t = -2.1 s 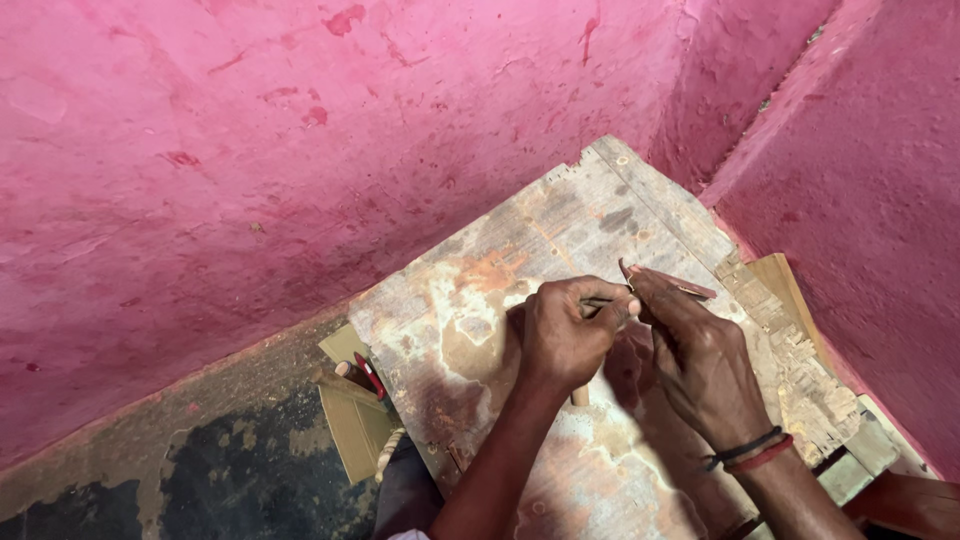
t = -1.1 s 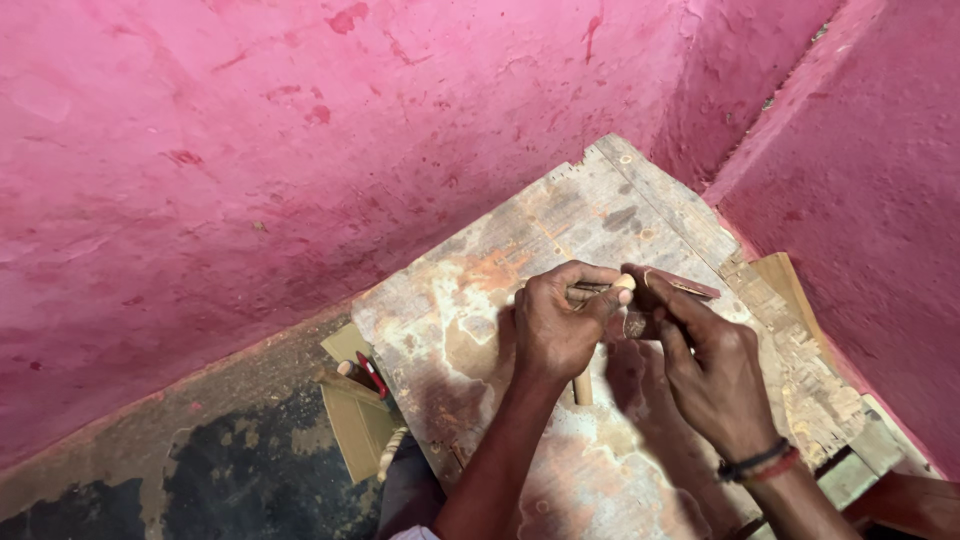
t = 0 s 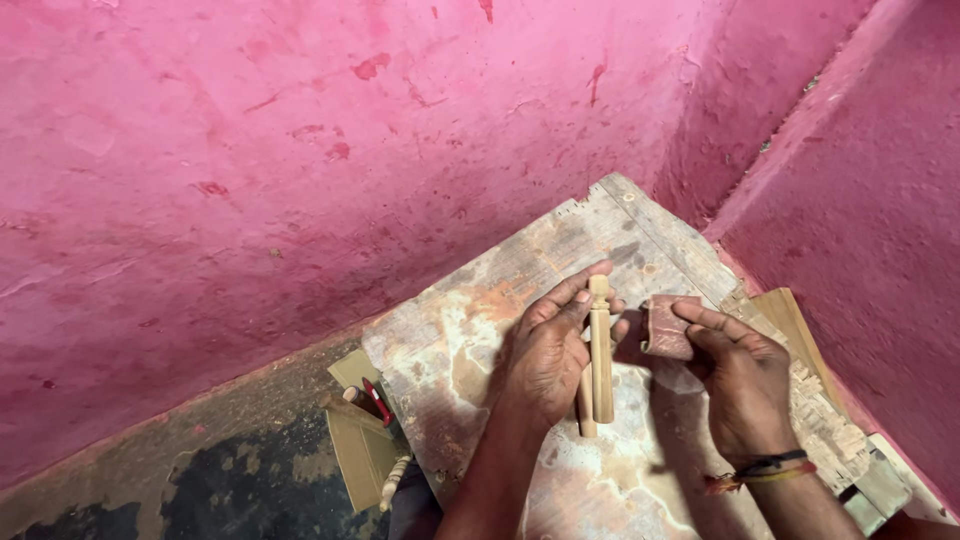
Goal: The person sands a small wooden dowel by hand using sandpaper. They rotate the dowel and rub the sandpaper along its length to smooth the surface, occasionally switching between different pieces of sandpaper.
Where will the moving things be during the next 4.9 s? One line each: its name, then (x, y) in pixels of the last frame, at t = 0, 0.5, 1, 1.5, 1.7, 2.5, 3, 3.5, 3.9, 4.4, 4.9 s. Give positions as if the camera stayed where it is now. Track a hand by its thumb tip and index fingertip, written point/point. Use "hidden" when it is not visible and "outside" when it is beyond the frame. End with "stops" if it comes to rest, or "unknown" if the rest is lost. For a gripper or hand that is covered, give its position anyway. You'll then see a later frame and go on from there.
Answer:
wooden dowel with grooved knob: (602, 348) (608, 341) (621, 324) (629, 333) (628, 329) (618, 357) (608, 361) (640, 341) (633, 336) (646, 307) (671, 293)
green-backed sandpaper piece: (670, 327) (654, 322) (609, 377) (615, 376) (636, 370) (688, 426) (695, 431) (704, 436) (645, 416) (616, 369) (623, 334)
left hand: (589, 294)/(607, 265) (585, 288)/(595, 261) (587, 287)/(595, 252) (605, 299)/(599, 255) (593, 297)/(591, 277) (593, 314)/(601, 323) (583, 312)/(606, 319) (598, 320)/(619, 273) (597, 312)/(615, 288) (585, 292)/(595, 287) (627, 334)/(608, 335)
right hand: (698, 326)/(680, 307) (670, 321)/(656, 314) (621, 352)/(608, 356) (635, 352)/(620, 363) (639, 358)/(645, 346) (662, 346)/(646, 389) (612, 387)/(650, 405) (674, 345)/(690, 400) (657, 330)/(627, 351) (658, 321)/(626, 338) (677, 315)/(644, 320)

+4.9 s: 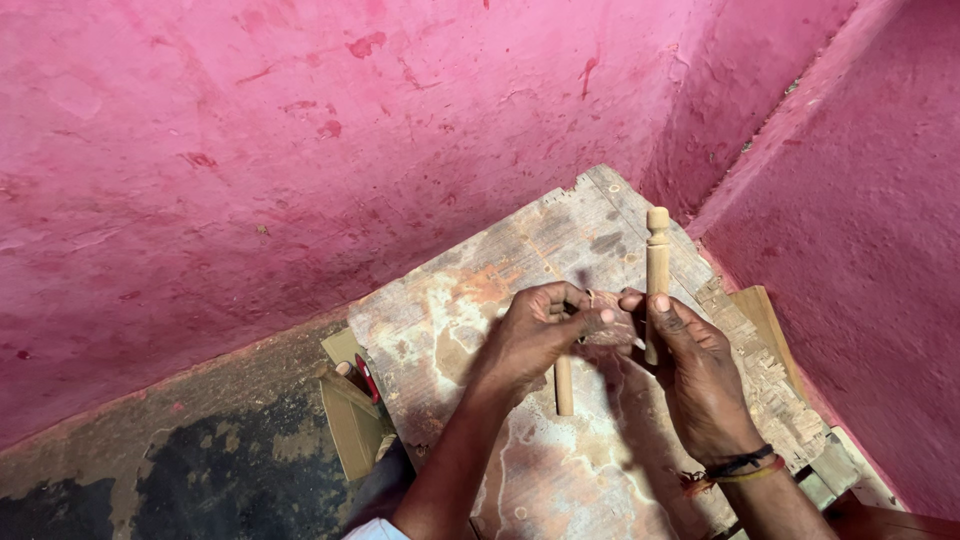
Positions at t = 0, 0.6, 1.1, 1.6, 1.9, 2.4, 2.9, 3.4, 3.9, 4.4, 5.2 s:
wooden dowel with grooved knob: (657, 282) (663, 291) (659, 294) (664, 291) (676, 287) (697, 282) (697, 274) (693, 279) (665, 293) (628, 311) hidden
green-backed sandpaper piece: (609, 321) (591, 326) (602, 322) (601, 322) (608, 323) (627, 321) (617, 313) (612, 315) (627, 359) (627, 359) hidden
dark folded sandpaper piece: hidden hidden hidden hidden hidden hidden hidden hidden (522, 333) (532, 284) (519, 298)
left hand: (614, 320)/(595, 322) (605, 313)/(595, 315) (616, 321)/(618, 314) (616, 315)/(598, 320) (608, 308)/(600, 319) (625, 322)/(602, 331) (614, 308)/(606, 292) (598, 305)/(602, 287) (539, 366)/(496, 319) (537, 292)/(527, 264) (534, 265)/(538, 261)
right hand: (662, 303)/(630, 308) (617, 331)/(625, 314) (611, 343)/(626, 303) (616, 341)/(649, 342) (635, 329)/(663, 340) (644, 328)/(676, 328) (646, 313)/(681, 323) (646, 322)/(675, 324) (650, 316)/(666, 354) (639, 347)/(639, 351) (565, 361)/(599, 365)

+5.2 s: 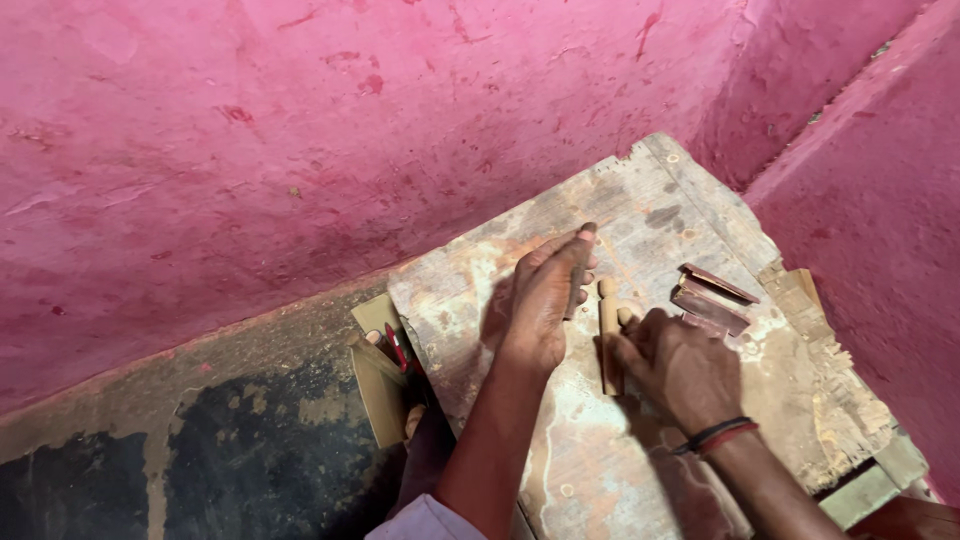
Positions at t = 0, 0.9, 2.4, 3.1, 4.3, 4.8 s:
wooden dowel with rounded knob: (609, 337) (609, 337) (663, 298) (701, 288) (698, 272) (722, 268)
green-backed sandpaper piece: hidden hidden (726, 303) (704, 305) (721, 296) (726, 295)
dark folded sandpaper piece: (578, 273) hidden hidden (536, 360) hidden hidden
left hand: (590, 239)/(590, 235) (564, 329)/(546, 304) (605, 264)/(608, 275) (685, 314)/(677, 295) (678, 284)/(668, 294) (681, 281)/(687, 273)
right hand: (612, 342)/(647, 348) (672, 335)/(673, 327) (740, 288)/(703, 277) (718, 288)/(688, 278) (706, 304)/(697, 281) (713, 305)/(698, 293)

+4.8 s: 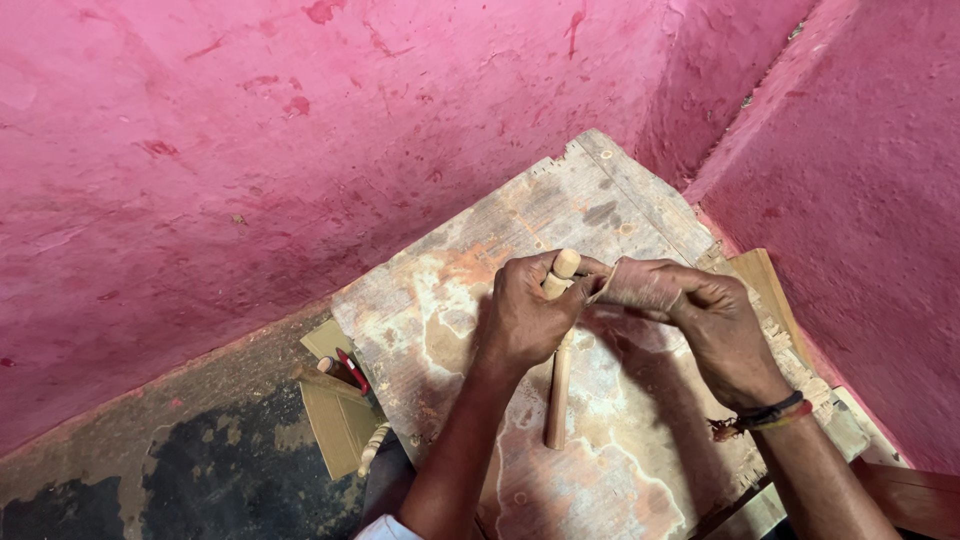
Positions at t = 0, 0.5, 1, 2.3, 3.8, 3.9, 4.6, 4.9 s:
green-backed sandpaper piece: (638, 287) (604, 300) (619, 309) (627, 321) (641, 317) (641, 316) (638, 314) (632, 318)
left hand: (606, 274)/(612, 265) (590, 246)/(593, 247) (625, 288)/(601, 292) (614, 291)/(610, 281) (616, 292)/(613, 288) (614, 298)/(608, 289) (616, 301)/(610, 290) (613, 302)/(620, 290)
right hand: (644, 293)/(629, 282) (605, 319)/(616, 287) (635, 300)/(637, 277) (638, 295)/(628, 279) (637, 304)/(632, 286) (636, 306)/(632, 287) (638, 309)/(643, 296) (640, 310)/(640, 301)

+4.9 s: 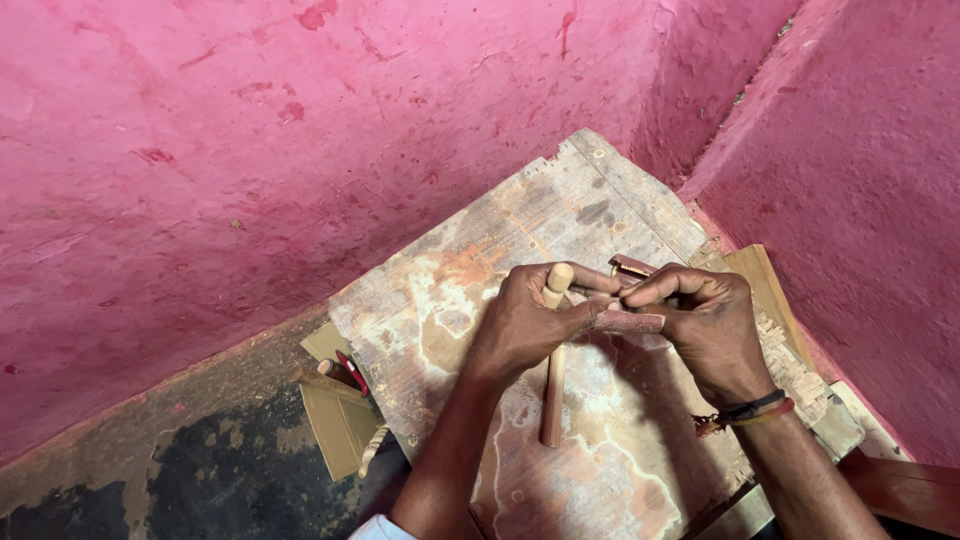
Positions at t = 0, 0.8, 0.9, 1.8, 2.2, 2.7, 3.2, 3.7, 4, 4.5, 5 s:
wooden dowel with rounded knob: (557, 285) (564, 294) (569, 304) (579, 301) (569, 337) (593, 319) (619, 293) (617, 283) (622, 287) (588, 304) (583, 330)
green-backed sandpaper piece: (627, 318) (629, 292) (644, 291) (669, 284) (673, 289) (660, 298) (659, 288) (647, 286) (646, 286) (641, 291) (650, 280)
left hand: (607, 302)/(614, 290) (605, 279)/(604, 282) (614, 285)/(614, 284) (641, 303)/(631, 288) (557, 263)/(576, 280) (609, 273)/(620, 254) (620, 283)/(626, 260) (609, 285)/(613, 270) (615, 286)/(620, 269) (607, 317)/(607, 294) (634, 312)/(623, 305)
right hand: (635, 309)/(634, 301) (640, 280)/(632, 273) (632, 285)/(620, 279) (647, 280)/(644, 279) (649, 283)/(650, 282) (641, 292)/(627, 287) (647, 292)/(645, 288) (652, 308)/(636, 299) (647, 306)/(635, 279) (655, 309)/(630, 273) (644, 290)/(644, 263)

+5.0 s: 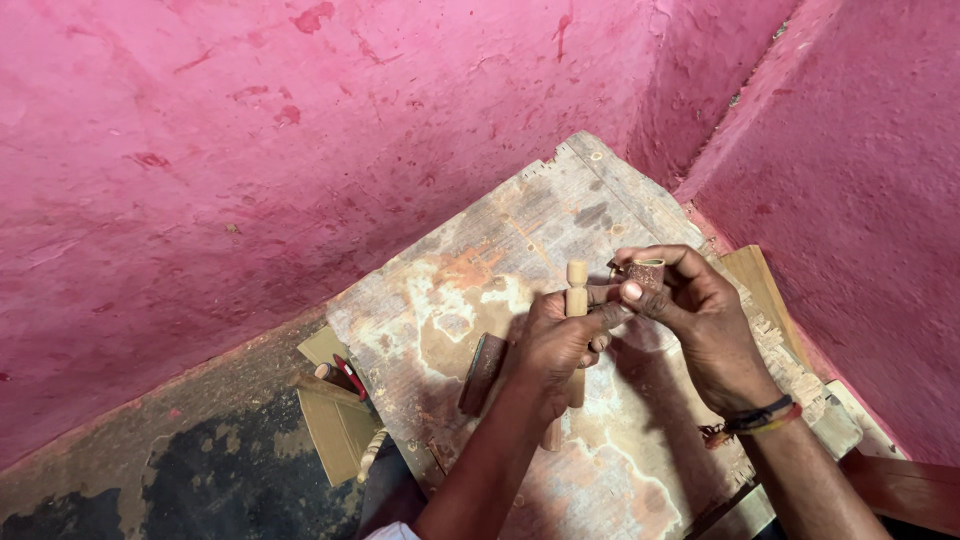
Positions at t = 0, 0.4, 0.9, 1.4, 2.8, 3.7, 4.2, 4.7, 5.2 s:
wooden dowel with rounded knob: (576, 330) (568, 333) (573, 338) (581, 343) (556, 263) (569, 269) (583, 267) (575, 262) (561, 256)
green-backed sandpaper piece: (642, 279) (649, 286) (653, 291) (649, 290) (646, 293) (646, 291) (654, 288) (645, 298) (593, 314)
left hand: (626, 312)/(615, 304) (622, 310)/(607, 302) (628, 313)/(616, 302) (591, 287)/(613, 300) (587, 293)/(584, 269) (605, 294)/(603, 275) (609, 296)/(603, 285) (598, 279)/(604, 298) (583, 279)/(572, 291)
right hand: (636, 289)/(636, 262) (632, 288)/(631, 280) (645, 288)/(628, 277) (632, 285)/(626, 294) (631, 293)/(616, 278) (634, 300)/(624, 277) (645, 293)/(639, 292) (629, 313)/(626, 296) (628, 309)/(614, 316)

